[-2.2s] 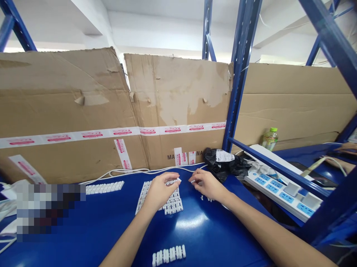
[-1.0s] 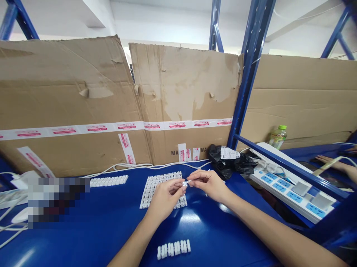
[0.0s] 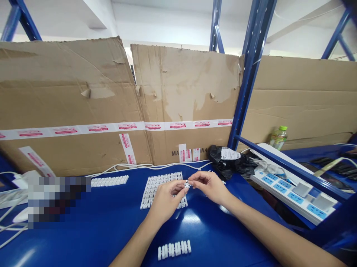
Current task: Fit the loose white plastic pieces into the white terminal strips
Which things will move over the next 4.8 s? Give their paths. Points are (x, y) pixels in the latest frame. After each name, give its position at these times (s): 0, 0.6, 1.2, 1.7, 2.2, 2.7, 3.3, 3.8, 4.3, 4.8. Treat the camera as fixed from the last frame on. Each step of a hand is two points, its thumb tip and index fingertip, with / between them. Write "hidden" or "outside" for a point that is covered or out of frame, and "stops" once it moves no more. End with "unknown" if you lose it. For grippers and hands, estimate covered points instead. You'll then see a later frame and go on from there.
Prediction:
white terminal block: (186, 185) (186, 185) (186, 186) (184, 181) (185, 184) (186, 184) (187, 187) (190, 196) (193, 214) (196, 249)
left hand: (188, 189)/(190, 184) (188, 188)/(189, 183) (189, 188)/(189, 184) (187, 185)/(185, 180) (189, 187)/(187, 183) (188, 187)/(188, 182) (189, 189)/(192, 184) (195, 202)/(197, 199) (196, 214)/(199, 212) (203, 243)/(206, 250)
right hand: (189, 183)/(189, 183) (189, 183)/(189, 183) (191, 184)/(184, 186) (191, 182)/(190, 178) (190, 183)/(189, 181) (191, 183)/(188, 183) (191, 188)/(190, 186) (191, 198)/(191, 189) (190, 184)/(191, 186) (189, 191)/(188, 192)

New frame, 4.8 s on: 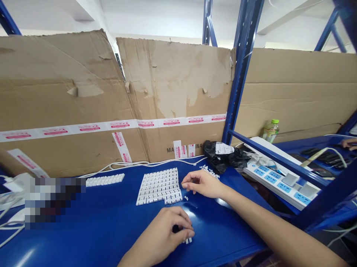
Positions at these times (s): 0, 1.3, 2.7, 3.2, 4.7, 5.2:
white terminal block: hidden (164, 206) (174, 181) stops
left hand: (196, 233)/(199, 240) (163, 211)/(169, 207) (179, 184)/(175, 175) (180, 187)/(178, 177) (177, 184)/(178, 175) (178, 185)/(179, 176)
right hand: (182, 186)/(182, 187) (195, 168)/(194, 169) (183, 178)/(181, 177) (182, 183)/(178, 184) (184, 177)/(182, 175) (180, 184)/(179, 182)

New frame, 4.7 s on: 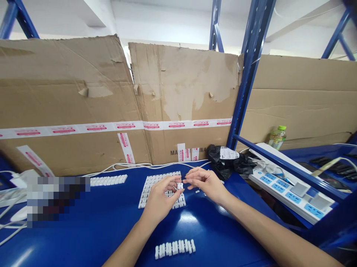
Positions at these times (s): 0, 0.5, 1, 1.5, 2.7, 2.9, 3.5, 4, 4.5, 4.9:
white terminal block: (180, 186) (180, 187) (181, 190) (178, 195) hidden hidden (154, 252) stops
white terminal block: hidden hidden hidden hidden hidden (172, 213) (182, 179) (179, 182) (185, 188) (186, 187)
left hand: (182, 188)/(182, 179) (182, 189)/(183, 179) (185, 192)/(187, 184) (188, 199)/(194, 195) (173, 213)/(182, 209) (171, 217)/(178, 212) (182, 181)/(186, 175) (182, 183)/(182, 179) (187, 191)/(186, 179) (188, 192)/(186, 179)
right hand: (189, 181)/(186, 179) (184, 188)/(184, 187) (184, 192)/(184, 186) (188, 182)/(183, 180) (200, 190)/(200, 196) (201, 189)/(198, 194) (203, 186)/(200, 189) (202, 183)/(198, 186) (189, 184)/(191, 182) (187, 186)/(189, 183)

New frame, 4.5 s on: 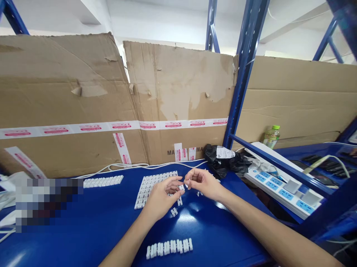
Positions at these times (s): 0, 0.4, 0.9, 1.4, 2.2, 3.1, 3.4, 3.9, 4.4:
white terminal block: (181, 188) (182, 187) (182, 188) (180, 185) (181, 186) (196, 241) stops
white terminal block: (174, 212) (174, 212) (174, 212) (174, 212) (174, 212) (174, 212) (174, 212) (175, 212) (179, 178)
left hand: (184, 191)/(182, 179) (185, 192)/(183, 179) (186, 192)/(183, 180) (185, 190)/(182, 182) (184, 188)/(182, 177) (195, 251)/(205, 245) (192, 251)/(199, 232) (174, 214)/(183, 206) (181, 180)/(184, 172)
right hand: (185, 184)/(187, 181) (184, 185)/(186, 183) (184, 185)/(186, 183) (185, 184)/(184, 184) (185, 191)/(178, 184) (192, 179)/(185, 177) (199, 179)/(193, 178) (200, 194)/(193, 196) (198, 192)/(191, 195)

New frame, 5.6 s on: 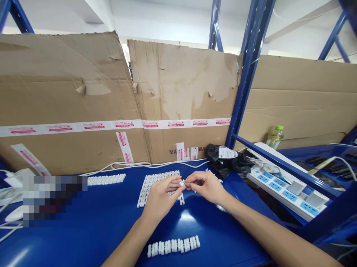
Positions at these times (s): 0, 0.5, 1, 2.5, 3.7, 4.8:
white terminal block: (182, 183) (180, 182) (183, 185) (205, 238) hidden hidden
white terminal block: (182, 201) (182, 201) (182, 201) (182, 201) (185, 207) (183, 188)
small white plastic insert: hidden (195, 190) (189, 184) hidden hidden hidden
left hand: (184, 188)/(182, 180) (181, 185)/(180, 179) (183, 188)/(184, 179) (209, 253)/(212, 240) (187, 212)/(193, 209) (185, 191)/(185, 178)
right hand: (187, 186)/(185, 186) (193, 188)/(189, 186) (189, 183)/(189, 181) (191, 172)/(190, 174) (200, 180)/(196, 182) (188, 187)/(187, 184)

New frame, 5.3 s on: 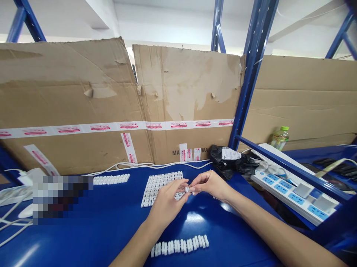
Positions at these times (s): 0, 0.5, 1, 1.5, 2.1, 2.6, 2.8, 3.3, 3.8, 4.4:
white terminal block: (187, 190) (187, 188) (187, 187) (184, 183) (187, 187) (189, 189) (187, 188) (193, 189) (193, 197) hidden
small white plastic insert: hidden hidden hidden (196, 204) (191, 185) hidden hidden hidden hidden hidden
left hand: (189, 192)/(189, 183) (186, 191)/(189, 184) (187, 190)/(190, 184) (186, 186)/(188, 183) (189, 190)/(186, 181) (192, 193)/(189, 186) (191, 192)/(189, 186) (191, 189)/(190, 176) (197, 201)/(196, 180) (211, 249)/(223, 234)
right hand: (191, 190)/(191, 188) (191, 188)/(192, 185) (191, 193)/(194, 189) (202, 203)/(194, 205) (196, 185)/(194, 184) (194, 189)/(192, 188) (193, 190)/(191, 189) (193, 191)/(188, 188) (200, 181)/(190, 178) (201, 177)/(193, 174)

